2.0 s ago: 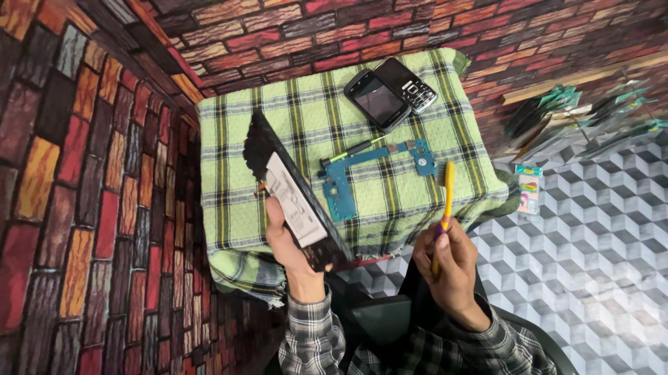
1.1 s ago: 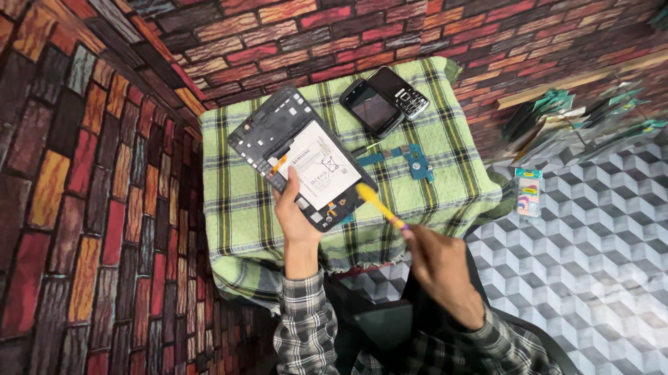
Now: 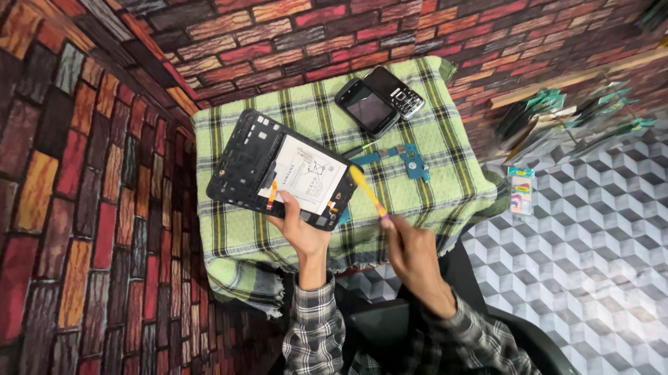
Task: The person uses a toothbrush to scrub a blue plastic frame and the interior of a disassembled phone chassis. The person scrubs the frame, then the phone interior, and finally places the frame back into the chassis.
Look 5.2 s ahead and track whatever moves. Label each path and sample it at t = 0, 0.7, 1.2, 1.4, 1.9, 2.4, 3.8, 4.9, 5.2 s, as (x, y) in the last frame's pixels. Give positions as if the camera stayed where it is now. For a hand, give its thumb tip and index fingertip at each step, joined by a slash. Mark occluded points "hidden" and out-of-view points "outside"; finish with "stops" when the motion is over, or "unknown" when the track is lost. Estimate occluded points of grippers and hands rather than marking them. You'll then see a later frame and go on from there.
black phone chassis with white battery: (284, 171) (283, 170) (286, 168) (293, 168) (302, 168) (308, 169) (314, 169) (236, 181) (236, 187)
yellow and purple toothbrush: (383, 214) (379, 218) (392, 216) (398, 207) (382, 184) (363, 157) (410, 162) (444, 127) (444, 127)
left hand: (284, 190)/(266, 172) (279, 188)/(266, 172) (281, 185)/(268, 167) (288, 184)/(277, 164) (297, 183)/(288, 160) (304, 182)/(292, 159) (302, 177)/(298, 156) (219, 178)/(213, 159) (220, 186)/(210, 168)
right hand: (382, 227)/(382, 235) (381, 226)/(383, 232) (394, 223)/(392, 225) (400, 210)/(398, 211) (385, 188)/(392, 198) (369, 163)/(382, 177) (413, 170)/(418, 170) (362, 219)/(359, 197) (336, 238)/(322, 210)

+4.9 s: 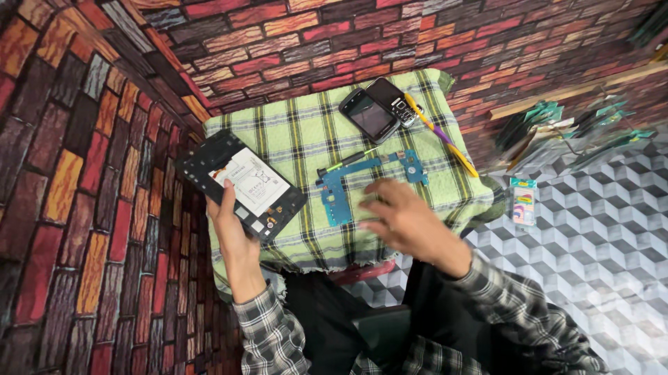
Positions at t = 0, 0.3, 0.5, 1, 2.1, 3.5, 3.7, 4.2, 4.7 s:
black phone chassis with white battery: (242, 186) (242, 192) (253, 196) (267, 197) (295, 200) (305, 213) (305, 213) (303, 203) (308, 203)
blue circuit board frame: (367, 165) (367, 164) (370, 160) (383, 149) (395, 148) stops
left hand: (227, 183)/(221, 165) (227, 190)/(218, 174) (231, 193)/(229, 187) (245, 195)/(233, 217) (269, 187)/(271, 170) (276, 201)/(272, 190) (276, 199)/(273, 189) (275, 190)/(274, 183) (280, 189)/(279, 180)
right hand: (364, 225)/(361, 203) (338, 243)/(325, 215) (345, 228)/(336, 211) (340, 234)/(339, 196) (350, 223)/(315, 171) (382, 213)/(355, 186) (384, 210)/(356, 186) (356, 175)/(356, 171) (361, 178)/(362, 172)

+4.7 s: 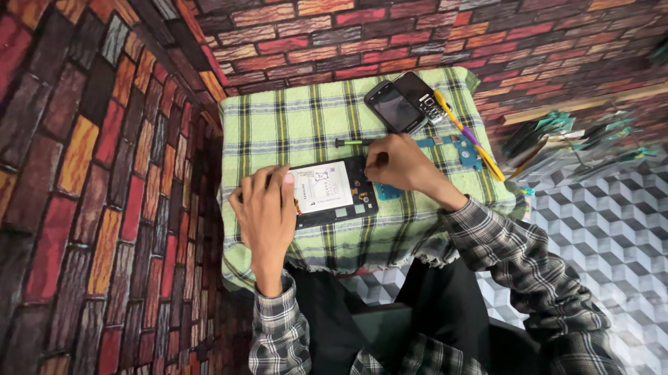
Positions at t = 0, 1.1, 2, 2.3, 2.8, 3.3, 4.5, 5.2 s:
right hand: (369, 173)/(371, 167) (361, 169)/(368, 166) (355, 159)/(357, 159) (358, 162)/(359, 159) (356, 166)/(361, 159) (346, 161)/(351, 154) (381, 182)/(362, 164) (360, 180)/(360, 167)

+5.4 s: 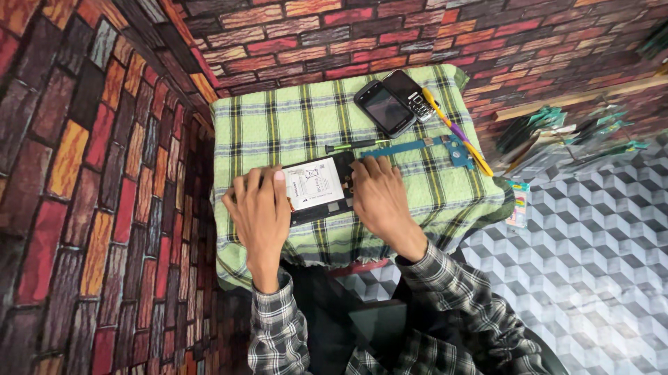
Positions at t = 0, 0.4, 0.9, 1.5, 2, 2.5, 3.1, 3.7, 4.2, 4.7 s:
black phone chassis with white battery: (308, 190) (309, 188) (308, 188) (306, 187) (309, 184) (311, 185) (313, 183) (316, 183) stops
yellow and purple toothbrush: (457, 131) (457, 131) (457, 131) (457, 131) (457, 131) (457, 131) (457, 131) (458, 127) (352, 113) (321, 132)
left hand: (280, 175)/(278, 169) (280, 173)/(280, 169) (279, 171)/(280, 172) (251, 162)/(262, 156) (265, 153)/(278, 147) (262, 157)/(280, 154) (252, 153)/(278, 151) (258, 152)/(280, 151) stops
right hand: (357, 180)/(355, 166) (362, 167)/(353, 161) (380, 178)/(360, 167) (373, 177)/(354, 167) (376, 176)/(359, 166) (377, 174)/(355, 164) (381, 170)/(359, 163) (445, 128)/(445, 114) (347, 116)/(330, 103) (384, 143)/(372, 138)

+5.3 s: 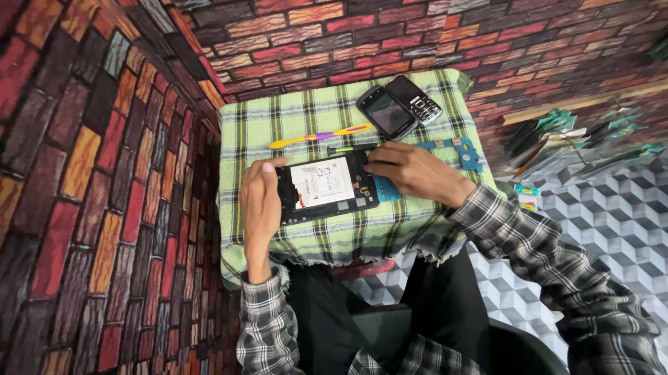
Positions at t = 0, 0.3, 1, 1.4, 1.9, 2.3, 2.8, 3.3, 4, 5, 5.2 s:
blue circuit board frame: (423, 146) (423, 146) (423, 146) (423, 146) (423, 146) (423, 146) (413, 149) (427, 152) (325, 224) (313, 215) (313, 214)
left hand: (266, 162)/(285, 161) (267, 166)/(286, 164) (269, 171)/(288, 170) (270, 170)/(289, 169) (270, 169)/(291, 168) (266, 165)/(290, 165) (266, 164)/(288, 164) (266, 164)/(288, 162) (230, 164)/(274, 157) (237, 165)/(279, 161) (238, 165)/(278, 163)
right hand: (393, 178)/(367, 166) (394, 180)/(371, 167) (394, 184)/(373, 173) (396, 182)/(375, 173) (396, 179)/(370, 172) (401, 174)/(383, 161) (428, 173)/(420, 142) (455, 160)/(453, 146) (343, 232)/(331, 226) (321, 225)/(317, 210) (318, 224)/(315, 205)

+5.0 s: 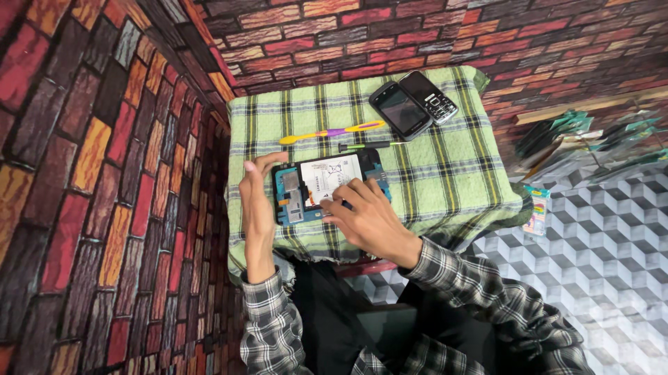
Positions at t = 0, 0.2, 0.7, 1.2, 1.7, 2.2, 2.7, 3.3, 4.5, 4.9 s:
blue circuit board frame: (322, 213) (321, 211) (337, 208) (335, 211) (335, 210) (334, 207) (337, 206) (335, 206) (338, 197) (345, 207)
left hand: (245, 159)/(287, 156) (246, 159)/(286, 158) (296, 192)/(284, 165) (304, 222)/(290, 175) (310, 224)/(293, 176) (314, 221)/(295, 172) (317, 218)/(297, 168) (316, 222)/(304, 167) (325, 229)/(308, 174) (325, 229)/(308, 169)
right hand: (327, 222)/(324, 207) (325, 221)/(322, 201) (383, 205)/(380, 179) (376, 213)/(377, 190) (372, 212)/(367, 182) (377, 210)/(371, 164) (381, 211)/(363, 168) (382, 194)/(375, 141) (388, 186)/(382, 163) (391, 181)/(386, 166)

